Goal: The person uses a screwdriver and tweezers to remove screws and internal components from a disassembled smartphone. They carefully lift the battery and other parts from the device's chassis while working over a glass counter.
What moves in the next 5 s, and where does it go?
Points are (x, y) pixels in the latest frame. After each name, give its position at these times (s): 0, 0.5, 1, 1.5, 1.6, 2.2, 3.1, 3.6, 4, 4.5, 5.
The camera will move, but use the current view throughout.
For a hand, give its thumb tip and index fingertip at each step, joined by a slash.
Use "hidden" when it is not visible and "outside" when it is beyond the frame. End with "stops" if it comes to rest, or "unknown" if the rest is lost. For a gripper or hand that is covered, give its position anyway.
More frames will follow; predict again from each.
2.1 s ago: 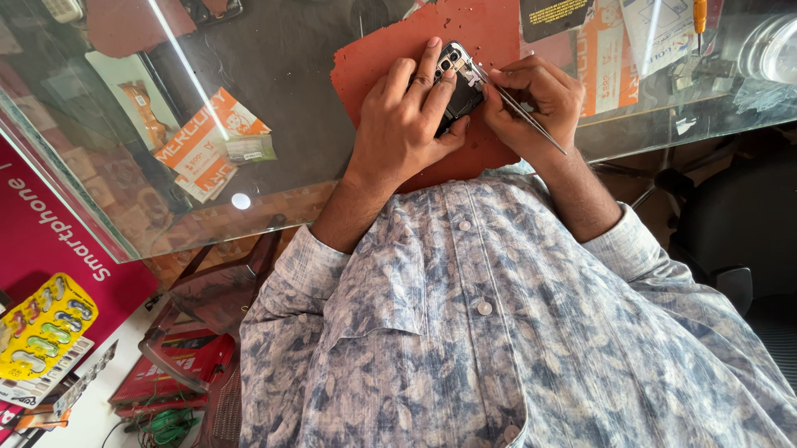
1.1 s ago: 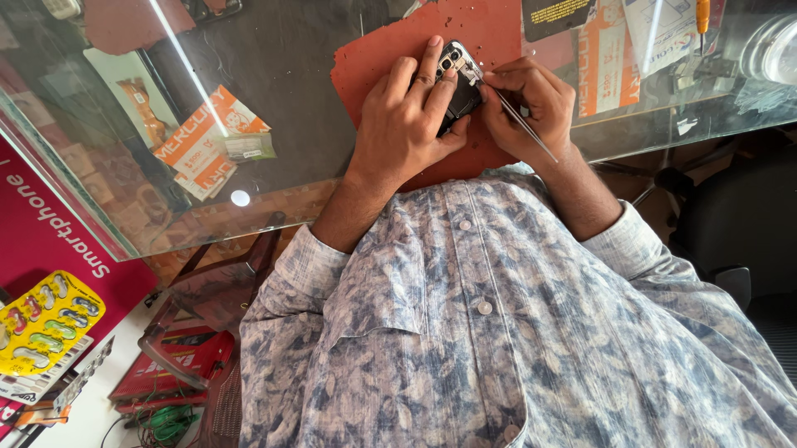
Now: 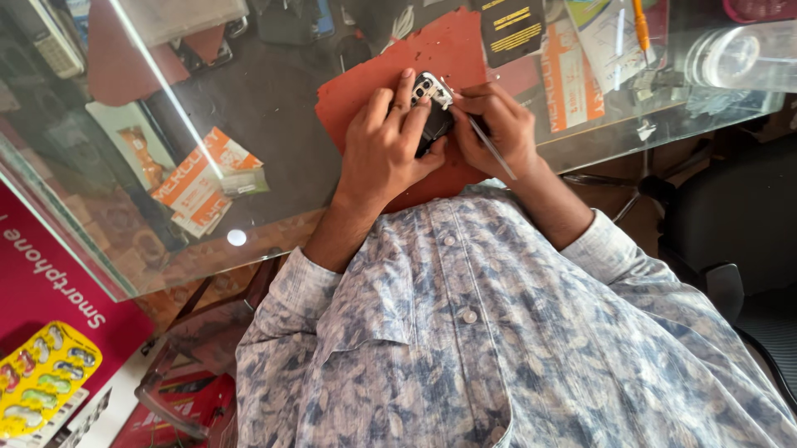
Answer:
metal tweezers: (486, 139) (484, 146) (479, 150) (478, 150) (477, 148) (478, 124) (487, 143) (481, 118) (492, 138) (503, 145) (493, 126)
right hand: (454, 109)/(460, 104) (449, 113)/(457, 108) (447, 116)/(454, 112) (448, 113)/(455, 111) (445, 113)/(454, 110) (444, 103)/(445, 95) (455, 113)/(462, 111) (453, 101)/(460, 98) (456, 106)/(463, 105) (468, 112)/(474, 112) (473, 113)/(459, 96)

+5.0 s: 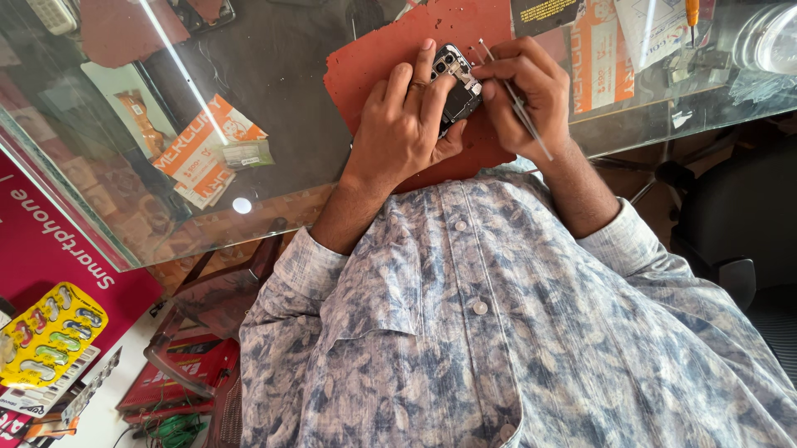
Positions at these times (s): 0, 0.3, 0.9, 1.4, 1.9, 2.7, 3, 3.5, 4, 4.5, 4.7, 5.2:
opened smartphone chassis: (446, 98) (450, 100) (456, 114) (463, 123) (456, 121) (461, 119) (463, 118) (463, 121) (483, 159) (489, 168) (482, 138) (468, 104)
metal tweezers: (517, 102) (502, 110) (534, 103) (541, 123) (538, 126) (545, 120) (547, 116) (529, 119) (532, 226) (521, 216) (518, 207) (525, 219)
black motherboard cover plate: (458, 78) (458, 80) (463, 76) (470, 93) (466, 104) (473, 98) (476, 96) (474, 105) (480, 186) (484, 199) (487, 187) (468, 164)
left hand: (462, 113)/(440, 71) (466, 113)/(443, 67) (470, 109)/(430, 43) (449, 85)/(445, 62) (435, 87)/(440, 56) (428, 111)/(439, 67) (427, 111)/(437, 67) (440, 106)/(437, 66) (444, 174)/(420, 176) (452, 189)/(416, 187) (443, 172)/(411, 166) (437, 145)/(432, 120)
right hand: (497, 87)/(484, 67) (488, 103)/(478, 75) (490, 87)/(505, 71) (492, 85)/(515, 87) (489, 87)/(506, 92) (501, 86)/(513, 94) (502, 80)/(516, 90) (483, 109)/(502, 94) (476, 198)/(509, 205) (480, 216)/(499, 226) (476, 209)/(500, 215) (473, 172)/(502, 179)

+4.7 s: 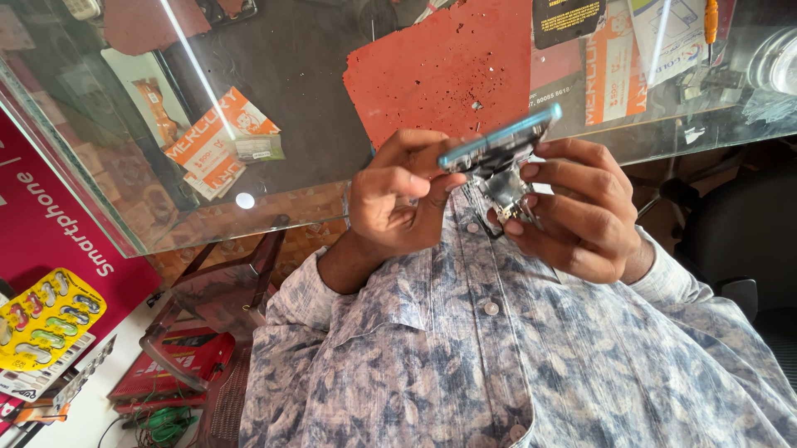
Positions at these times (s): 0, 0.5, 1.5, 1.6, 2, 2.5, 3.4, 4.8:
opened smartphone chassis: (498, 147) (486, 112) (482, 106) (483, 108) (465, 107) (468, 122) (461, 141) (439, 101)
metal tweezers: (530, 218) (522, 240) (524, 249) (524, 247) (652, 119) (673, 82) (641, 64) outside
black motherboard cover plate: (501, 197) (483, 172) (495, 187) (493, 184) (579, 91) (636, 30) (715, 13) (715, 13)
left hand: (456, 178)/(426, 170) (452, 152)/(450, 127) (448, 139)/(457, 110) (447, 138)/(455, 108) (432, 125)/(422, 75) (436, 125)/(425, 78) (438, 121)/(452, 102) (426, 92)/(429, 64)
right hand: (488, 217)/(512, 225) (487, 180)/(515, 189) (492, 189)/(514, 193) (495, 187)/(514, 192) (606, 62)/(630, 50) (650, 29)/(680, 21) (635, 46)/(639, 32) (697, 27)/outside

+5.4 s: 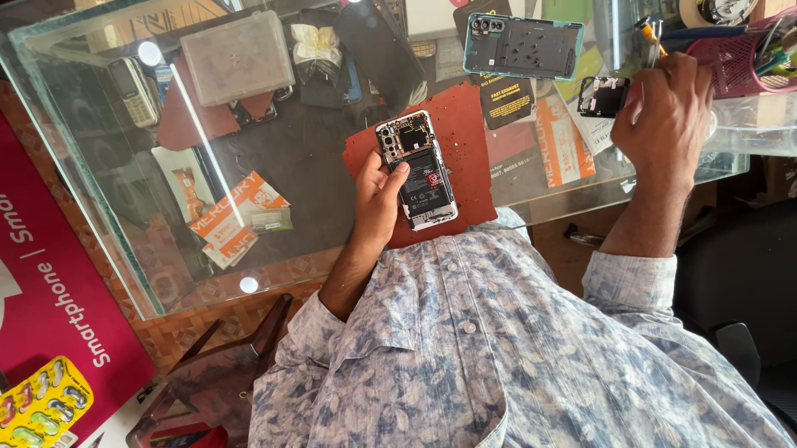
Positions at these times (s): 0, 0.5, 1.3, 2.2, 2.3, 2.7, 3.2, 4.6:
opened smartphone chassis: (417, 171) (418, 169) (420, 167) (447, 180) (452, 184) (460, 186) (475, 190) (475, 192)
black motherboard cover plate: (603, 97) (596, 110) (534, 61) (507, 90) stops
teal phone back cover: (523, 47) (523, 47) (517, 52) (503, 81) stops
left hand: (404, 164)/(405, 149) (406, 165)/(406, 146) (410, 186)/(401, 135) (429, 211)/(423, 147) (431, 219)/(424, 149) (442, 224)/(427, 149) (457, 232)/(434, 158) (459, 233)/(434, 164)
right hand: (642, 112)/(639, 97) (600, 133)/(620, 102) (541, 88)/(559, 31) (516, 107)/(561, 54) (510, 102)/(558, 53) (510, 191)/(488, 181) (500, 210)/(482, 183) (509, 197)/(476, 181)

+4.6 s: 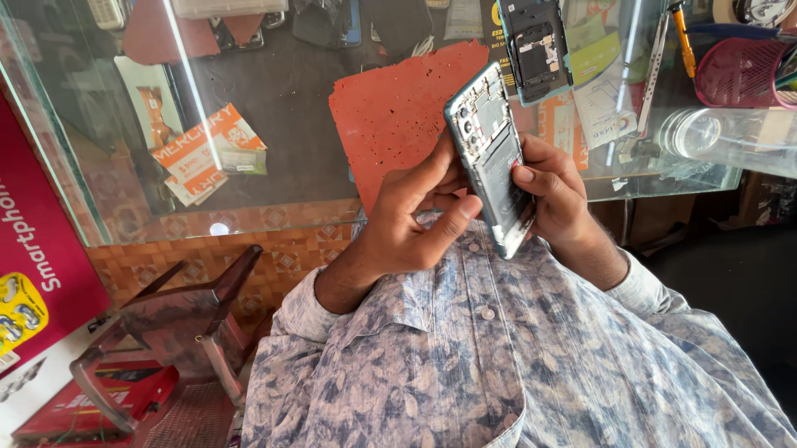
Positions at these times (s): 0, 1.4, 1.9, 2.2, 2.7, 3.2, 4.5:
opened smartphone chassis: (492, 159) (489, 146) (483, 145) (474, 146) (456, 138) stops
left hand: (469, 201)/(457, 116) (443, 169)/(451, 108) (445, 166)/(452, 104) (439, 157)/(442, 96) (429, 144)/(431, 91) (448, 161)/(441, 97) (452, 166)/(446, 107)
right hand: (525, 173)/(490, 150) (515, 170)/(505, 150) (507, 170)/(496, 147) (498, 172)/(487, 153) (529, 145)/(516, 125) (469, 139)/(532, 114) (471, 140)/(493, 92)

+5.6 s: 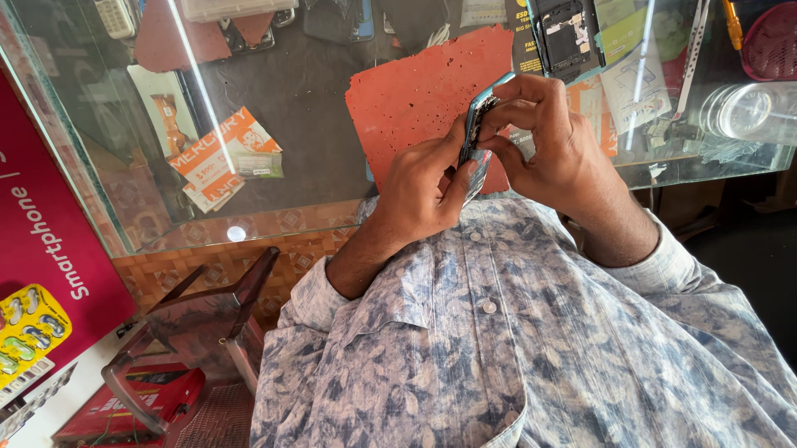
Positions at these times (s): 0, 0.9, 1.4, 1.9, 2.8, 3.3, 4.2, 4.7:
opened smartphone chassis: (479, 137) (482, 134) (456, 116) (456, 114) (454, 112) (454, 121) (453, 119) (459, 121)
left hand: (474, 163)/(466, 106) (473, 162)/(467, 102) (438, 139)/(422, 97) (444, 143)/(428, 95) (444, 140)/(422, 102) (446, 147)/(423, 113) (449, 149)/(426, 111) (456, 157)/(435, 117)
right hand: (492, 138)/(515, 96) (496, 139)/(521, 98) (494, 140)/(504, 102) (483, 135)/(498, 104) (505, 99)/(518, 101) (504, 120)/(507, 111) (485, 118)/(498, 110) (490, 113)/(502, 104)

